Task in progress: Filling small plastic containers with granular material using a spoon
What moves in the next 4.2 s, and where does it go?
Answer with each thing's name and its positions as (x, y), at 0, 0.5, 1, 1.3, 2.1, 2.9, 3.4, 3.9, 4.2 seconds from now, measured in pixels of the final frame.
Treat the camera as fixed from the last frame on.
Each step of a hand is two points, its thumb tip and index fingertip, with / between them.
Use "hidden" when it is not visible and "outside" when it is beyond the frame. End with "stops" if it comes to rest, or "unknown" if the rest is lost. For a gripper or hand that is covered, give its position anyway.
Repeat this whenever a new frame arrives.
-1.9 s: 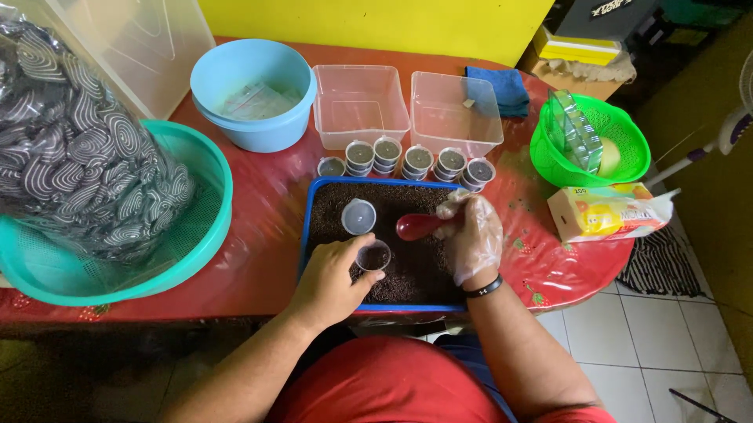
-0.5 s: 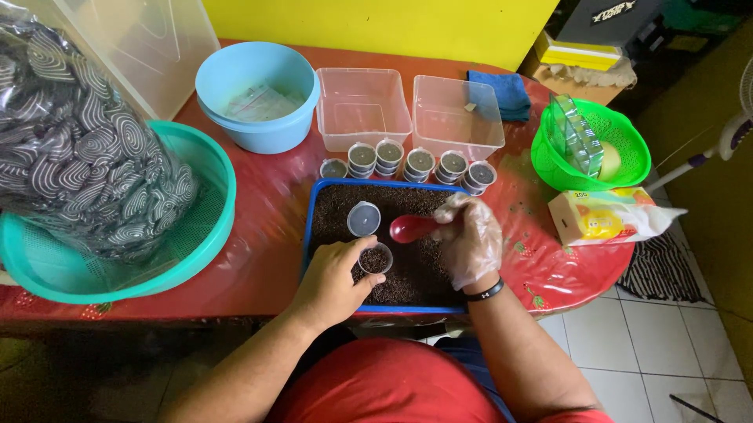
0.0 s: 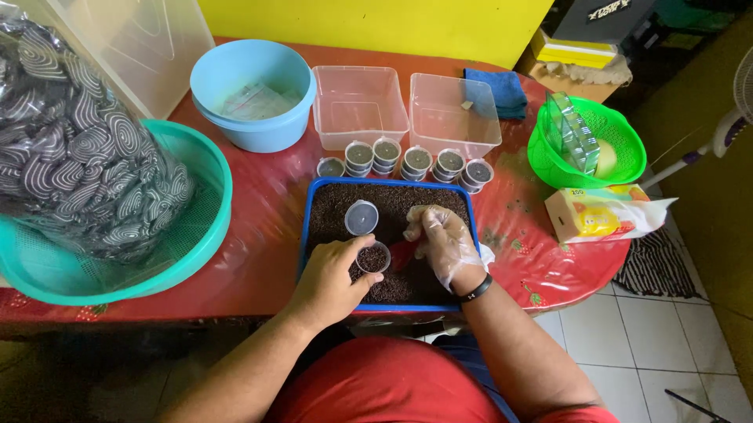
red plastic spoon: (406, 249) (411, 233) (408, 248) (411, 244) (408, 249) (412, 229) (407, 248) (412, 231) (421, 231)
right hand: (422, 209)/(409, 220) (457, 209)/(439, 210) (425, 208)/(410, 218) (438, 204)/(423, 209) (425, 210)/(410, 219) (456, 202)/(433, 199) (422, 208)/(409, 218) (463, 206)/(444, 205) (458, 199)/(440, 202)

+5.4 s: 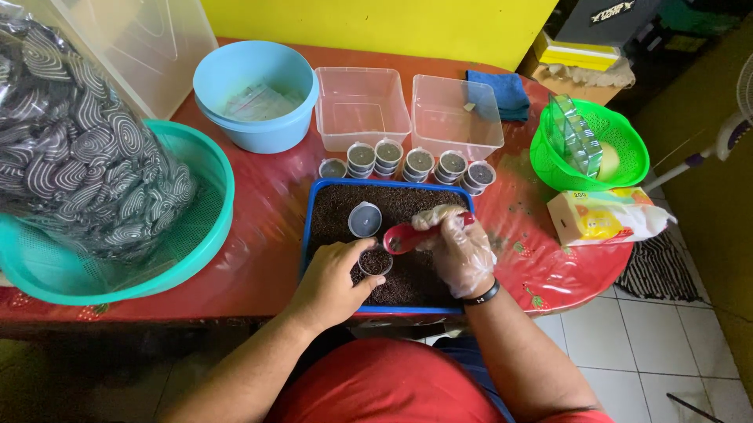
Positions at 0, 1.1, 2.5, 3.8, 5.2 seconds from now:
red plastic spoon: (413, 235) (404, 250) (405, 250) (411, 244) (412, 229)
right hand: (444, 214)/(430, 224) (406, 227)/(400, 235) (412, 225)/(400, 227) (434, 209)/(417, 217) (459, 213)/(440, 214)

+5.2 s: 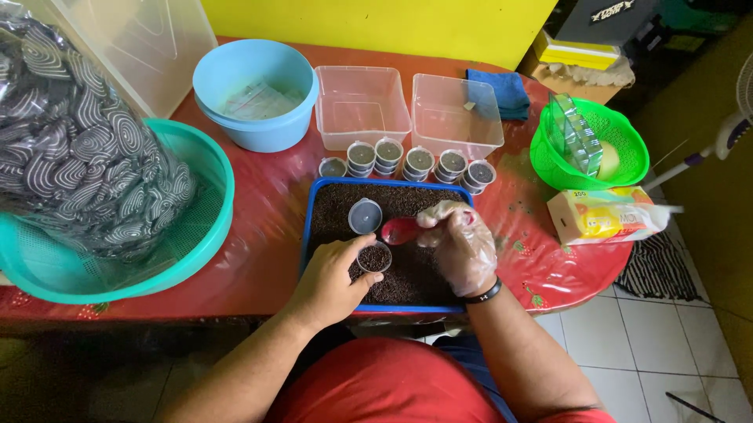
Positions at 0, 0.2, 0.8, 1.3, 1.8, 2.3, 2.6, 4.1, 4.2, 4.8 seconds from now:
red plastic spoon: (412, 228) (415, 225) (408, 248) (410, 230) (406, 249) (419, 228) (409, 230) (418, 231) (412, 239) (419, 228)
right hand: (458, 212)/(440, 213) (449, 208)/(434, 214) (425, 212)/(410, 222) (458, 212)/(440, 216) (416, 218)/(406, 227) (459, 206)/(444, 210) (461, 217)/(440, 218) (448, 204)/(434, 209) (425, 210)/(414, 218) (465, 208)/(448, 212)

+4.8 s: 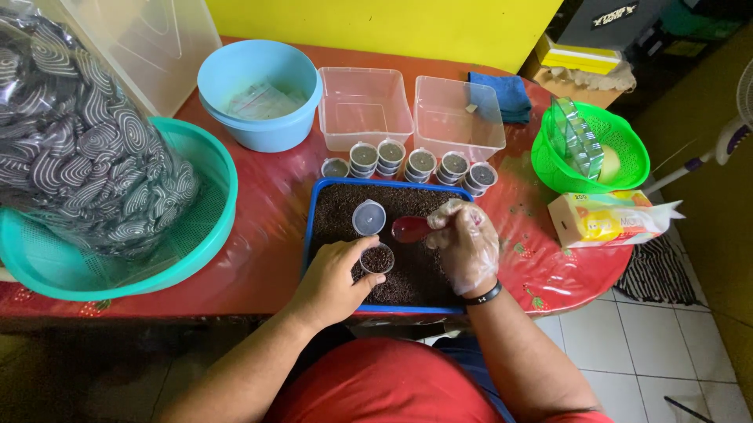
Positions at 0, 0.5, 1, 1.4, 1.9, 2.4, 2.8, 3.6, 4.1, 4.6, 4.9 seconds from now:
red plastic spoon: (421, 228) (420, 225) (409, 246) (408, 250) (422, 230) (415, 241) (412, 248) (413, 244) (414, 248) (412, 237) (420, 234)
left hand: (381, 277)/(379, 239) (382, 272)/(375, 235) (378, 276)/(374, 233) (382, 280)/(372, 236) (380, 281)/(371, 258) stops
right hand: (467, 209)/(450, 213) (464, 207)/(445, 211) (420, 221)/(408, 229) (407, 229)/(398, 239) (456, 210)/(438, 217) (427, 215)/(414, 228) (419, 219)/(405, 230) (422, 217)/(409, 233) (431, 211)/(412, 223) (454, 225)/(435, 229) (464, 218)/(442, 227)

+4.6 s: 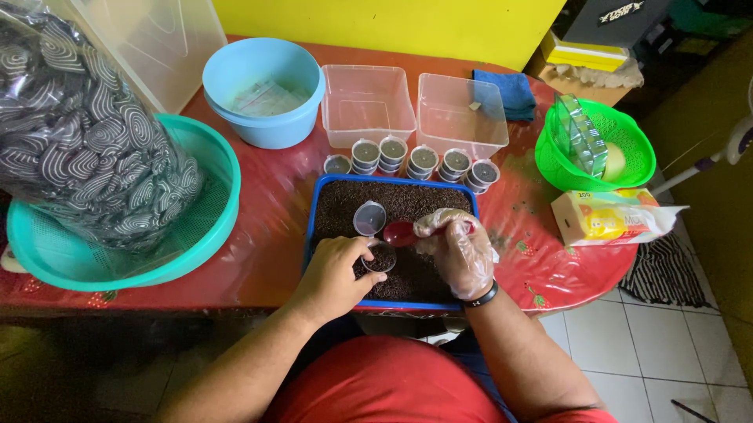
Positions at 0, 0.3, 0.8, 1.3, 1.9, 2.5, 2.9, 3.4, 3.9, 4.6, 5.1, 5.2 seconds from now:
red plastic spoon: (412, 233) (420, 230) (403, 243) (409, 247) (419, 231) (415, 232) (410, 247) (412, 231) (408, 248) (415, 228) (409, 243) (408, 247)
right hand: (453, 221)/(434, 225) (463, 214)/(442, 223) (440, 226)/(419, 240) (415, 222)/(406, 237) (457, 205)/(439, 210) (443, 207)/(422, 219) (424, 216)/(406, 227) (459, 220)/(436, 224) (415, 220)/(404, 233) (463, 213)/(442, 219) (421, 216)/(408, 230) (416, 222)/(404, 233)

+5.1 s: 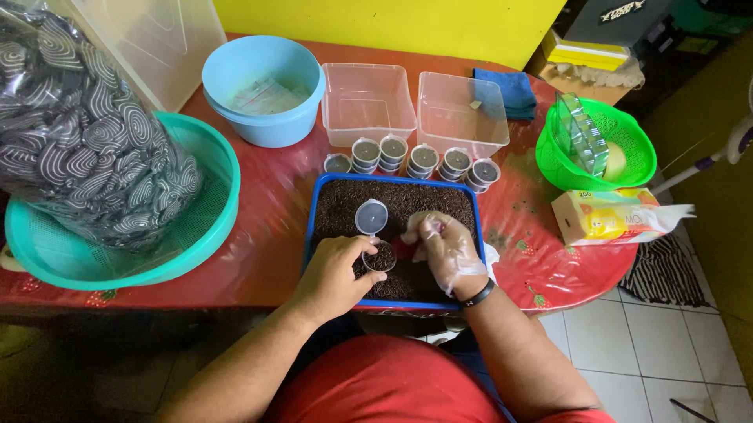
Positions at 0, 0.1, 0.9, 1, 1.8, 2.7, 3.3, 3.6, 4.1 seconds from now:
red plastic spoon: (409, 243) (408, 247) (421, 226) (420, 230) (420, 229) (409, 247) stops
left hand: (379, 277)/(377, 252) (380, 277)/(376, 252) (379, 279)/(371, 255) (379, 278)/(371, 255) (380, 278)/(372, 259) (382, 274)/(368, 246) (386, 271)/(371, 237) (386, 271)/(374, 231) (385, 271)/(370, 230)
right hand: (421, 216)/(408, 230) (416, 222)/(404, 232) (462, 208)/(441, 215) (451, 206)/(430, 215) (466, 207)/(446, 216) (411, 224)/(403, 231) (394, 254)/(391, 248) (391, 252)/(393, 243) (394, 252)/(393, 238)

